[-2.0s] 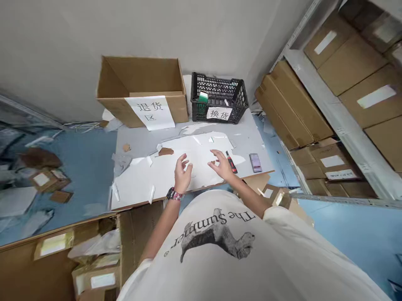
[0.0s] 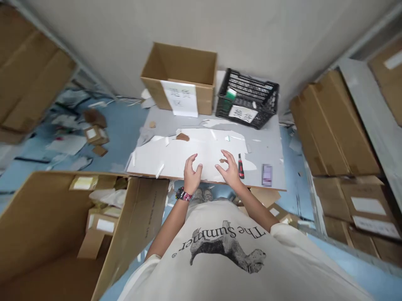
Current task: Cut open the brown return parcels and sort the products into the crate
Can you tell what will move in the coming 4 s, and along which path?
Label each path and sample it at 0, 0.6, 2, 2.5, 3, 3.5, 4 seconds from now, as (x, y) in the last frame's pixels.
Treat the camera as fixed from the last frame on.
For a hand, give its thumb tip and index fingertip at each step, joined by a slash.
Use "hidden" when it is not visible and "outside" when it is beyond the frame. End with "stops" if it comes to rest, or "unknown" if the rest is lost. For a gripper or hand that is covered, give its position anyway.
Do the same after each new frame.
small brown parcel with white label: hidden hidden (133, 201) (131, 205) (65, 204) (146, 151) (148, 155)
left hand: (200, 165)/(197, 155) (129, 211)/(120, 206) unknown
right hand: (217, 165)/(220, 150) (138, 201)/(126, 187) (135, 198)/(139, 192) (129, 197)/(138, 193) (80, 200)/(86, 190) (160, 157)/(164, 151) (137, 170)/(136, 161)

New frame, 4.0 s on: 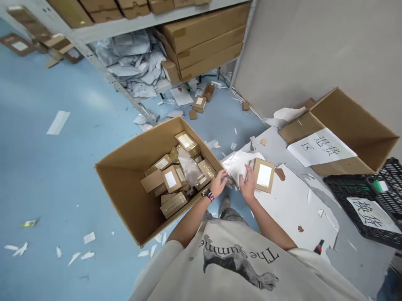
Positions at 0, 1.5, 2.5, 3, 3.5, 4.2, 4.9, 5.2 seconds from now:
brown labeled parcel with shiny tape seam: (173, 178) (174, 164) (271, 173) (293, 187) (286, 188) stops
brown parcel with plain face and yellow tape: (187, 141) (187, 141) (187, 141) (187, 141) (187, 141) (186, 142) (177, 148) (171, 154)
left hand: (227, 180)/(227, 172) (174, 169)/(170, 169) (266, 185)/(260, 166) (289, 202)/(286, 183) (252, 184)/(254, 174) (189, 153)/(182, 150) (181, 158)/(170, 156) (173, 167)/(165, 160)
right hand: (242, 176)/(244, 166) (179, 168)/(188, 156) (278, 182)/(275, 176) (301, 196)/(294, 194) (278, 175)/(286, 169) (192, 153)/(200, 148) (185, 156)/(186, 154) (184, 158)/(185, 153)

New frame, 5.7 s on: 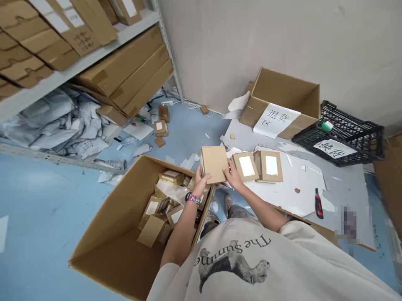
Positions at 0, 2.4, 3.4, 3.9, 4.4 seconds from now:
brown labeled parcel with shiny tape seam: (269, 166) (269, 167) (301, 182) (295, 189) (301, 190)
brown parcel with plain face and yellow tape: (214, 163) (226, 158) stops
right hand: (221, 169)/(223, 158) (270, 177)/(269, 173) (301, 190)/(301, 180) (300, 198)/(299, 191) (317, 191)/(304, 191)

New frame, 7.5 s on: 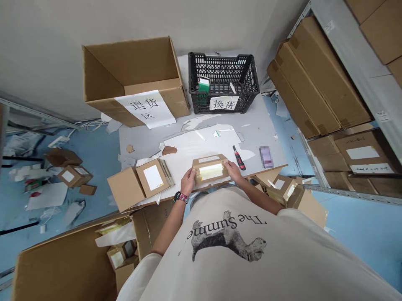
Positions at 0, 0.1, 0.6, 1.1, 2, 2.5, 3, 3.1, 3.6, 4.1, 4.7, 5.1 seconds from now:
brown labeled parcel with shiny tape seam: (210, 170) (210, 166) (208, 161) (209, 165) (209, 168) (210, 165) (211, 161) (211, 159) stops
red and black utility knife: (239, 158) (239, 158) (239, 158) (238, 156) (239, 158) (239, 156) (240, 159) (241, 157) (222, 150) (210, 154) stops
right hand: (224, 162)/(222, 162) (224, 161)/(222, 162) (223, 163)/(222, 156) (238, 162)/(238, 157) (240, 166)/(242, 162) (238, 165)/(240, 160) (239, 161)/(238, 157) (239, 157)/(238, 153) (226, 153)/(221, 148) (212, 156)/(211, 154) (212, 157)/(210, 156) (210, 159)/(210, 157)

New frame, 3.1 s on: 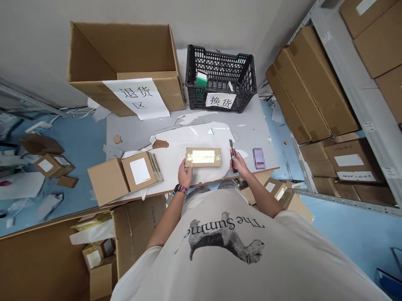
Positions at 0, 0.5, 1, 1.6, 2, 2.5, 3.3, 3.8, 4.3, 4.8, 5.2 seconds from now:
red and black utility knife: (233, 156) (215, 148) (201, 151) (199, 152) (199, 154) (200, 154) (199, 154) (199, 154) (206, 154) (209, 155) (221, 155)
left hand: (192, 164)/(186, 157) (199, 159)/(187, 153) stops
right hand: (231, 156)/(231, 153) (218, 151)/(214, 146) (204, 153)/(203, 151) (204, 155)/(202, 154) (202, 156)/(202, 154) (203, 156)/(202, 154) (203, 156)/(202, 154) (204, 156)/(202, 155) (211, 157)/(208, 155) (216, 157)/(212, 156) (230, 158)/(225, 156)

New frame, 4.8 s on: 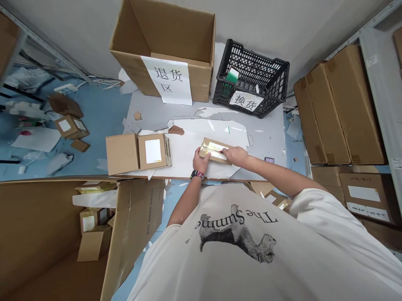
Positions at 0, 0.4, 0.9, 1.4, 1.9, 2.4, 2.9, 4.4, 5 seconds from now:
red and black utility knife: (223, 151) (234, 155) (239, 158) (245, 160) (241, 161) (239, 158) (240, 160) (238, 157) (240, 154)
left hand: (209, 153)/(201, 147) (209, 153)/(200, 148) (208, 153)/(199, 149) (208, 153)/(199, 149) (207, 152)/(199, 148) (207, 152)/(199, 148) (208, 152)/(199, 144) (223, 145)/(222, 142) (222, 145)/(223, 142)
right hand: (228, 156)/(225, 153) (241, 160)/(237, 157) (248, 162)/(242, 160) (251, 164)/(246, 162) (252, 167)/(242, 157) (243, 164)/(241, 154) (241, 164)/(241, 156) (240, 162)/(239, 155) (241, 158)/(240, 151)

